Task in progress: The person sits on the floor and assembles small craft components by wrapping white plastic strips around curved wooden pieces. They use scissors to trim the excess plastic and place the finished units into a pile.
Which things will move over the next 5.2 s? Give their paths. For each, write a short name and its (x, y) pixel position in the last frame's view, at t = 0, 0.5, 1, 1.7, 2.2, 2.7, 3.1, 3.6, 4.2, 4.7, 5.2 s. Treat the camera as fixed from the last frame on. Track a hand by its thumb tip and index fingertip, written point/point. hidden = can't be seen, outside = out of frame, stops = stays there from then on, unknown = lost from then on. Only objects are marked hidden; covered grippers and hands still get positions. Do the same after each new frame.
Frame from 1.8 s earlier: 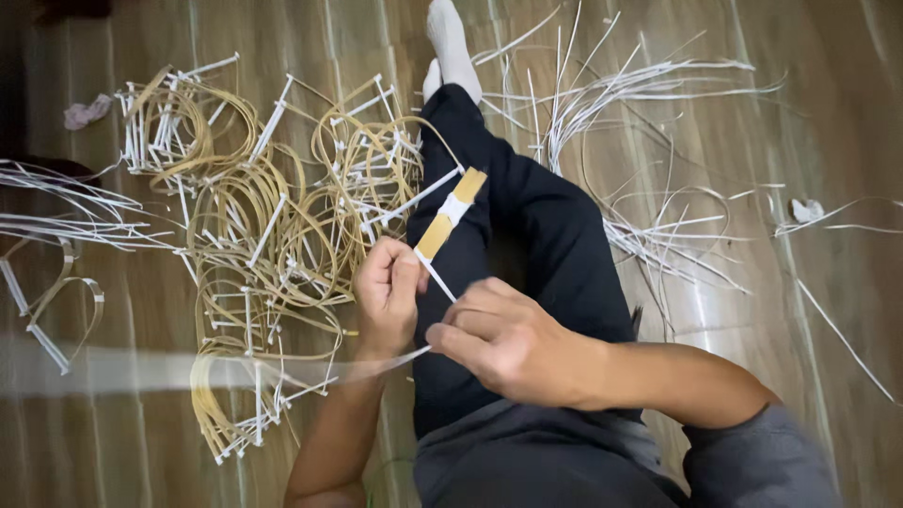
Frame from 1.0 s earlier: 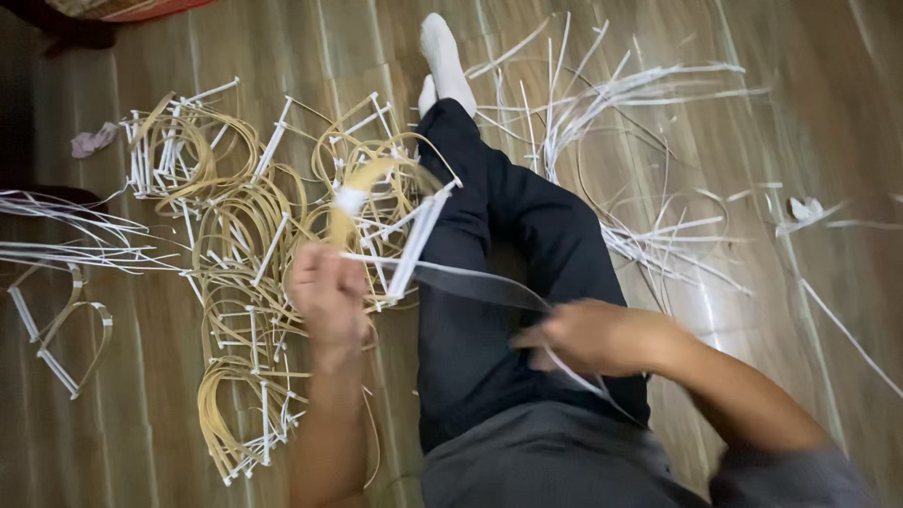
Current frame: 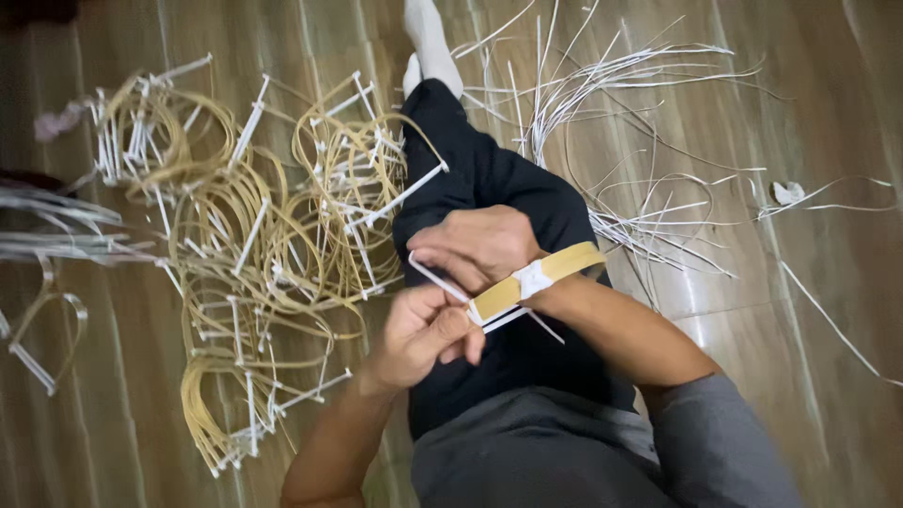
curved wooden piece with white bindings: (529, 282) (451, 215) (383, 189) (399, 205) (447, 217) (542, 290) (440, 215) (353, 190) (315, 202) (450, 225) (510, 261)
white plastic strip: (435, 278) (415, 266) (419, 297) (431, 317) (462, 284) (459, 298) (396, 262) (417, 280) (439, 248) (449, 300) (419, 270)
left hand: (461, 314)/(476, 323) (447, 282)/(458, 269) (429, 262)/(419, 269) (363, 242)/(371, 263) (414, 274)/(413, 290) (468, 326)/(477, 336) (417, 275)/(429, 282) (397, 254)/(393, 251) (288, 252)/(303, 273) (431, 288)/(425, 299) (444, 304)/(461, 308)
right hand: (430, 259)/(429, 248) (470, 304)/(460, 257) (471, 311)/(469, 303) (475, 300)/(470, 287) (480, 296)/(487, 246) (448, 276)/(443, 273) (444, 265)/(439, 242) (445, 294)/(446, 287) (502, 264)/(498, 251) (457, 314)/(451, 298) (410, 253)/(409, 239)

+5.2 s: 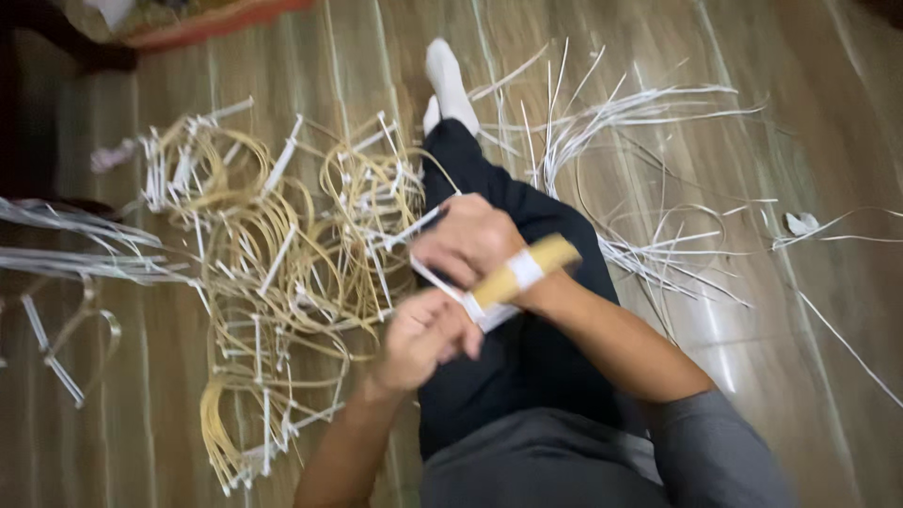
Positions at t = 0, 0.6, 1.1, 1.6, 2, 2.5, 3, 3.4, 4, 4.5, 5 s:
curved wooden piece with white bindings: (519, 274) (427, 215) (436, 258) (373, 261) (412, 341) (449, 350) (440, 346) (455, 394) (458, 415) stops
white plastic strip: (435, 279) (409, 298) (419, 340) (433, 273) (475, 280) (495, 321) (497, 328) (515, 340) (454, 364) (414, 348) (413, 344)
left hand: (458, 312)/(474, 318) (428, 283)/(434, 277) (403, 292)/(408, 290) (301, 268)/(302, 266) (444, 279)/(454, 284) (470, 316)/(463, 290) (474, 328)/(468, 325) (484, 341)/(490, 336) (397, 395)/(401, 386) (483, 366)/(475, 355) (493, 350)/(496, 338)
right hand: (427, 264)/(426, 251) (439, 319)/(433, 304) (463, 311)/(459, 303) (525, 355)/(513, 299) (501, 268)/(484, 248) (486, 307)/(474, 305) (488, 305)/(474, 304) (497, 319)/(485, 309) (504, 330)/(486, 318) (507, 337)/(491, 325) (514, 340)/(498, 329)

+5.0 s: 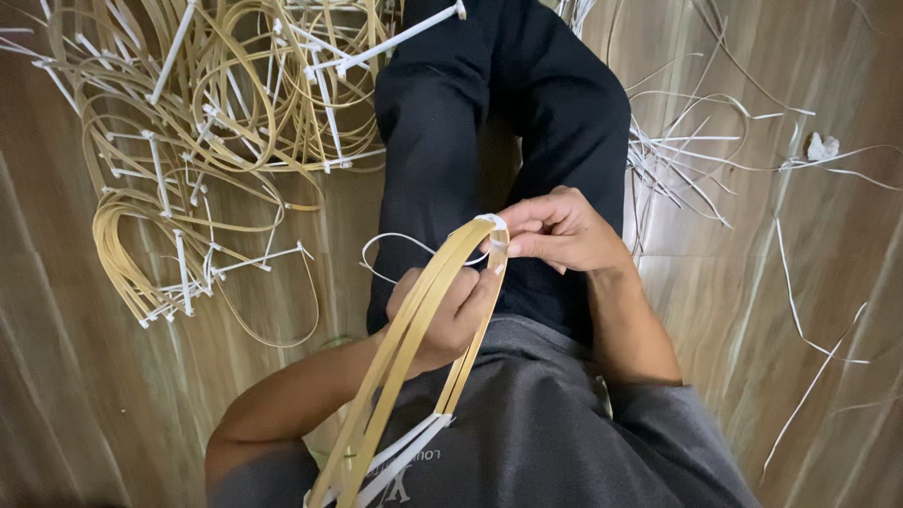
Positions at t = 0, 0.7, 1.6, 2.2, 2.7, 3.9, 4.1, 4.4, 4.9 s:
curved wooden piece with white bindings: (420, 339) (417, 343) (411, 343) (402, 341) (402, 348) (404, 353) (404, 337) (376, 311) (362, 322)
white plastic strip: (378, 243) (383, 223) (390, 229) (394, 241) (486, 239) (390, 320) (425, 324) (352, 170) (274, 194)
left hand: (488, 269)/(498, 257) (495, 260)/(500, 254) (500, 262)/(500, 249) (509, 267)/(504, 252) (507, 247)/(497, 249) (473, 290)/(468, 287) (416, 247)/(420, 234) (354, 187)/(353, 174) (395, 212)/(401, 189)
right hand: (510, 247)/(492, 227) (510, 250)/(491, 228) (505, 253)/(486, 225) (504, 257)/(485, 224) (506, 258)/(484, 226) (495, 264)/(469, 227) (474, 258)/(451, 222) (430, 217)/(404, 193) (401, 227)/(381, 211)

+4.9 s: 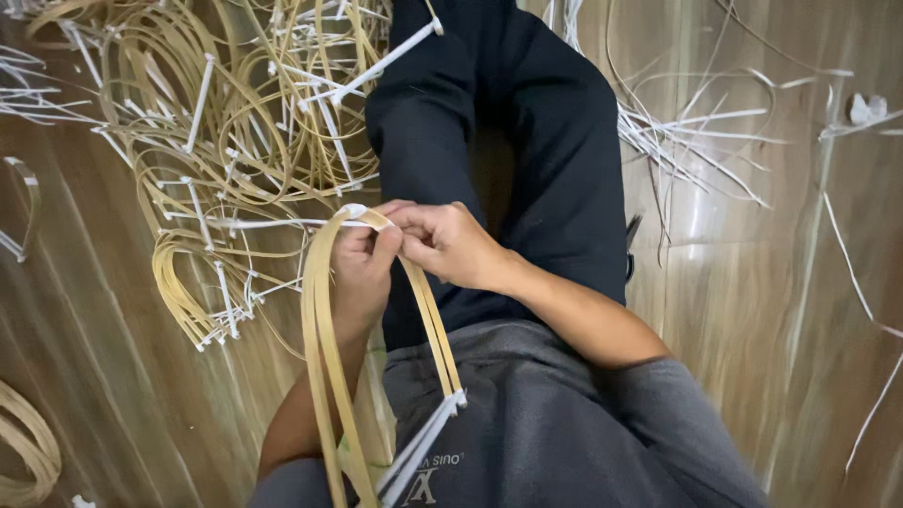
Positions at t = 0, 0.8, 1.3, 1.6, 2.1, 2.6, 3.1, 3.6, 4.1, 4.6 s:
curved wooden piece with white bindings: (374, 332) (144, 205) (266, 173) (262, 177) (269, 178) (288, 175) (289, 167) (292, 169) (275, 173) (262, 177)
white plastic strip: (282, 223) (177, 154) (334, 193) (350, 191) (364, 185) (370, 182) (365, 177) (363, 179) (354, 184) (354, 252)
black scissors: (631, 243) (631, 243) (636, 257) (519, 239) (279, 307) (241, 296) (268, 298) (274, 301) (299, 283) (325, 261)
left hand: (394, 225)/(398, 203) (173, 228)/(165, 225) (290, 212)/(268, 203) (298, 209)/(261, 192) (310, 216)/(267, 195) (330, 221)/(295, 198) (333, 218)/(283, 185) (334, 211)/(293, 179) (308, 210)/(292, 198) (326, 220)/(327, 217)
right hand: (401, 239)/(382, 226) (615, 255)/(617, 261) (620, 262)/(634, 262) (542, 255)/(547, 258) (345, 328)/(366, 340) (351, 304)/(397, 339) (348, 304)/(379, 337) (345, 308)/(368, 335) (365, 294)/(382, 315) (386, 283)/(391, 260)

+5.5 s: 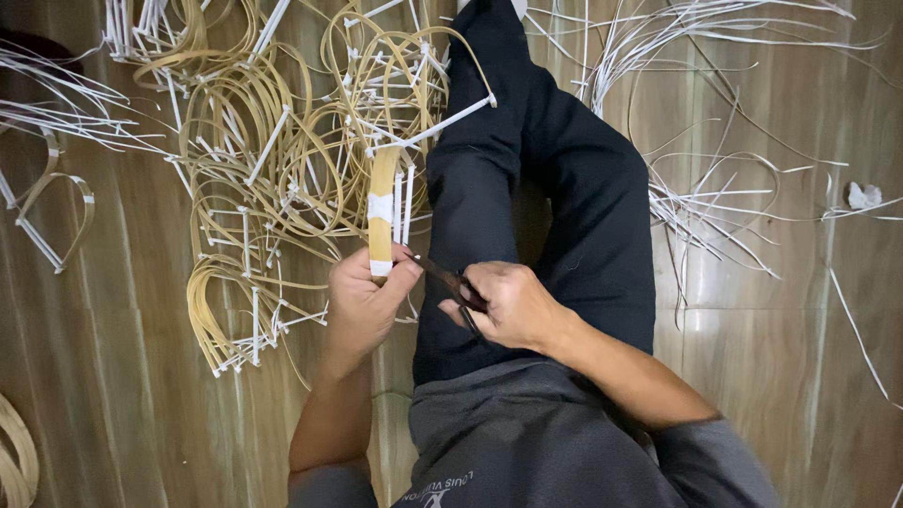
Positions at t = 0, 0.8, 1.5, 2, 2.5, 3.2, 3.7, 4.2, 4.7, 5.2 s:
curved wooden piece with white bindings: (384, 207) (318, 196) (378, 170) (500, 221) (477, 214) (538, 201) (536, 227) (529, 234) (517, 227) (511, 234)
white plastic strip: (411, 254) (407, 304) (435, 152) (522, 181) (560, 237) (526, 159) (478, 233) (478, 257) (448, 239) (435, 220)
black scissors: (457, 286) (628, 239) (653, 300) (687, 304) stops
left hand: (412, 264)/(412, 261) (359, 252)/(357, 244) (408, 242)/(409, 233) (490, 283)/(489, 266) (403, 210)/(434, 172) (500, 275)/(511, 274) (484, 271)/(499, 270) (497, 280)/(507, 275) (484, 262)/(484, 257) (474, 237)/(472, 237)
right hand: (443, 310)/(480, 300) (612, 223)/(611, 235) (641, 274)/(659, 292) (524, 231)/(496, 212) (570, 296)/(580, 287) (535, 235)/(519, 232) (534, 264)/(528, 269) (522, 271)/(510, 270) (506, 253)/(500, 257) (502, 260)/(493, 259)

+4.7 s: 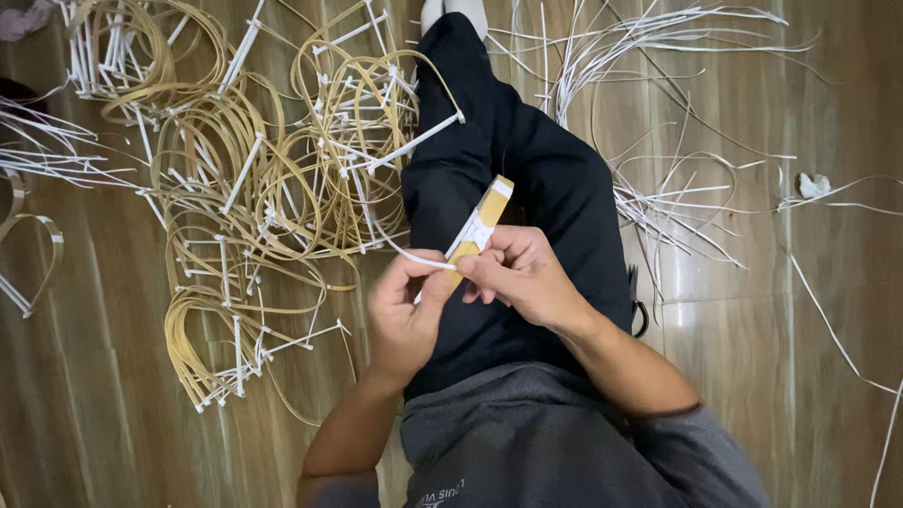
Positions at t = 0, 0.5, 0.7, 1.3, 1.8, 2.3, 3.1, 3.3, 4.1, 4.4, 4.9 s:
curved wooden piece with white bindings: (474, 237) (469, 245) (464, 249) (465, 235) (470, 232) (443, 218) (487, 227) (506, 236) stops
white plastic strip: (409, 254) (394, 236) (488, 178) (390, 251) (391, 268) (503, 269) (482, 281) (486, 280) (494, 292) stops
left hand: (445, 273)/(446, 268) (433, 249)/(430, 250) (427, 234)/(428, 237) (436, 287)/(447, 290) (426, 278)/(444, 285) (392, 267)/(410, 270) (457, 278)/(459, 284) (467, 279)/(469, 288) (471, 286)/(469, 295) stops
right hand: (466, 263)/(461, 268) (462, 269)/(455, 270) (460, 274)/(451, 276) (460, 272)/(450, 275) (455, 286)/(453, 291) (612, 268)/(616, 257) (503, 293)/(496, 300) (506, 287)/(500, 298) (510, 304)/(503, 307) stops

